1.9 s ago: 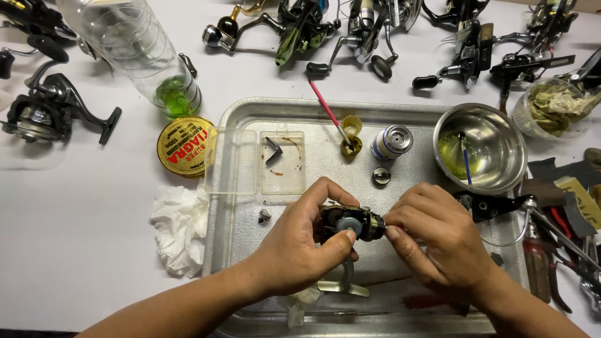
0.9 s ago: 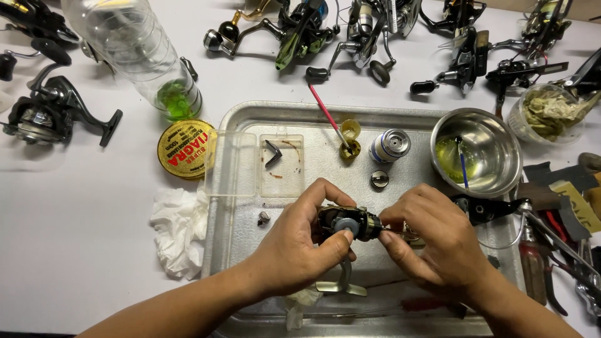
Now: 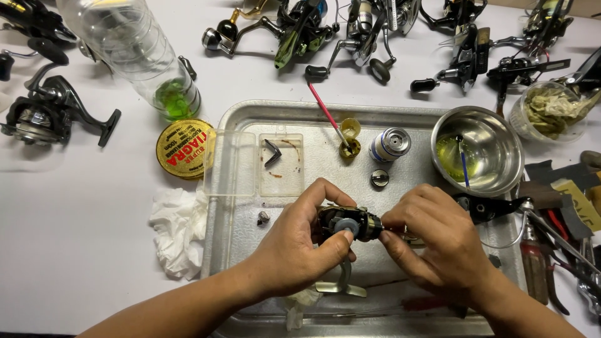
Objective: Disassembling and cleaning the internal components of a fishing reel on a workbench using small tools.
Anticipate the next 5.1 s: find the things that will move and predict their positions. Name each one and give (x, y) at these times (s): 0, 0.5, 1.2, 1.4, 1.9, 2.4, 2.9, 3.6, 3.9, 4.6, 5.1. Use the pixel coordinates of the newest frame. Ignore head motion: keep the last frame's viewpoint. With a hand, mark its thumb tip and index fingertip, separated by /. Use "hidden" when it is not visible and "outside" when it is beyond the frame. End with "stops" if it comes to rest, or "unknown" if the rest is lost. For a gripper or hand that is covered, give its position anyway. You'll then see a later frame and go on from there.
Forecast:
opened fishing reel body with silver foot: (346, 229) (347, 229) (345, 229) (345, 230) (345, 228) (346, 228) (351, 231) (347, 215) (352, 207) (329, 191) (324, 187)
left hand: (351, 234)/(351, 214) (351, 234)/(351, 214) (351, 234)/(349, 214) (352, 234)/(349, 214) (350, 232)/(348, 212) (352, 233)/(349, 211) (340, 201)/(345, 212) (332, 202)/(330, 192) (337, 203)/(327, 187) (307, 192)/(324, 169) (304, 186)/(317, 165)
right hand: (381, 231)/(386, 225) (382, 231)/(386, 227) (379, 231)/(384, 224) (382, 231)/(383, 227) (383, 226)/(384, 222) (384, 227)/(383, 223) (388, 223)/(389, 219) (487, 203)/(461, 178) (443, 196)/(433, 182) (463, 186)/(453, 182) (470, 182)/(456, 181)

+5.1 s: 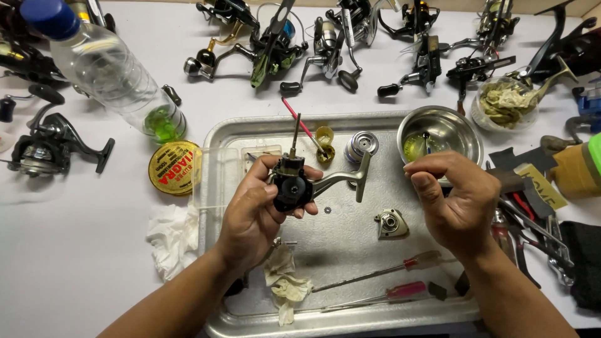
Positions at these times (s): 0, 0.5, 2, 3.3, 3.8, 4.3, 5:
opened fishing reel body with silver foot: (295, 189) (323, 202) (257, 145) (238, 140) (247, 149) (274, 166) (319, 202)
pink-handled grease brush: (302, 126) (302, 126) (302, 126) (288, 116) (335, 100) (339, 142) (403, 209)
left hand: (276, 190)/(288, 171) (307, 205)/(307, 190) (230, 147)/(230, 139) (212, 140)/(211, 149) (222, 151)/(213, 154) (250, 165)/(243, 169) (300, 195)/(291, 196)
right hand: (417, 172)/(410, 173) (393, 185)/(397, 147) (413, 181)/(405, 175) (290, 118)/(292, 107) (333, 87)/(329, 73) (339, 145)/(340, 141) (431, 213)/(446, 204)

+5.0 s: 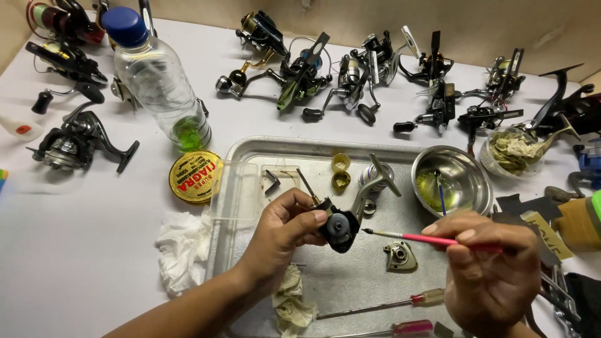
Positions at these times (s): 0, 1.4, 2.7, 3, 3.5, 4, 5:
opened fishing reel body with silver foot: (341, 224) (347, 235) (356, 241) (355, 239) (352, 238) (356, 246) (360, 250)
pink-handled grease brush: (427, 239) (418, 261) (402, 275) (392, 279) (410, 266) (419, 255) (405, 270)
left hand: (324, 215)/(312, 216) (331, 224)/(316, 223) (344, 241)/(322, 235) (342, 237)/(321, 233) (336, 230)/(320, 231) (341, 239)/(325, 233) (347, 250)/(328, 239)
right hand: (458, 246)/(473, 239) (438, 273)/(449, 266) (417, 293)/(431, 291) (403, 297)/(414, 294) (430, 277)/(435, 274) (441, 261)/(452, 261) (423, 283)/(435, 280)

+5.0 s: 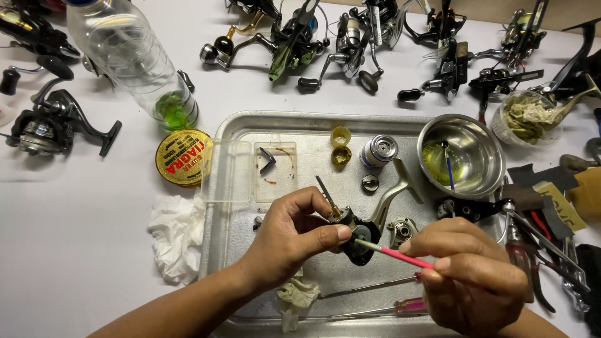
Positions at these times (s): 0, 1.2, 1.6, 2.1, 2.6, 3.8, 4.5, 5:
pink-handled grease brush: (413, 261) (411, 263) (413, 269) (424, 261) (432, 253) (437, 255) (415, 269) (406, 274)
left hand: (348, 235)/(327, 223) (342, 222)/(324, 221) (343, 223)/(323, 220) (343, 223)/(323, 220) (340, 222)/(325, 218) (340, 219)/(325, 219) (340, 220)/(323, 218) (343, 224)/(323, 219)
right hand: (431, 270)/(444, 267) (428, 270)/(440, 271) (434, 283)/(455, 276) (444, 264)/(459, 266) (456, 256)/(476, 256) (465, 259)/(490, 259) (430, 277)/(448, 280) (418, 280)/(429, 292)

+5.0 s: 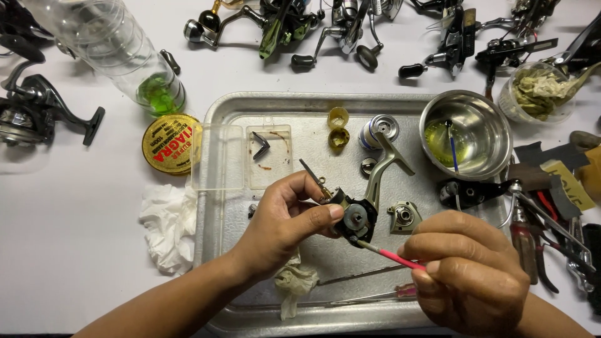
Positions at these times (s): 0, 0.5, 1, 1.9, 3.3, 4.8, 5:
opened fishing reel body with silver foot: (357, 216) (356, 216) (357, 217) (356, 220) (361, 226) (190, 101) (191, 104)
pink-handled grease brush: (407, 263) (423, 255) (423, 247) (416, 264) (412, 266) (337, 92) (295, 107)
left hand: (340, 211)/(319, 206) (338, 210)/(319, 205) (339, 211)/(320, 206) (339, 212)/(320, 205) (346, 222)/(323, 213) (146, 99)/(148, 115) (150, 101)/(152, 116)
right hand: (419, 271)/(432, 282) (434, 264)/(452, 272) (434, 262)/(454, 262) (426, 272)/(443, 279) (426, 279)/(445, 278) (320, 78)/(321, 59) (281, 108)/(286, 92)

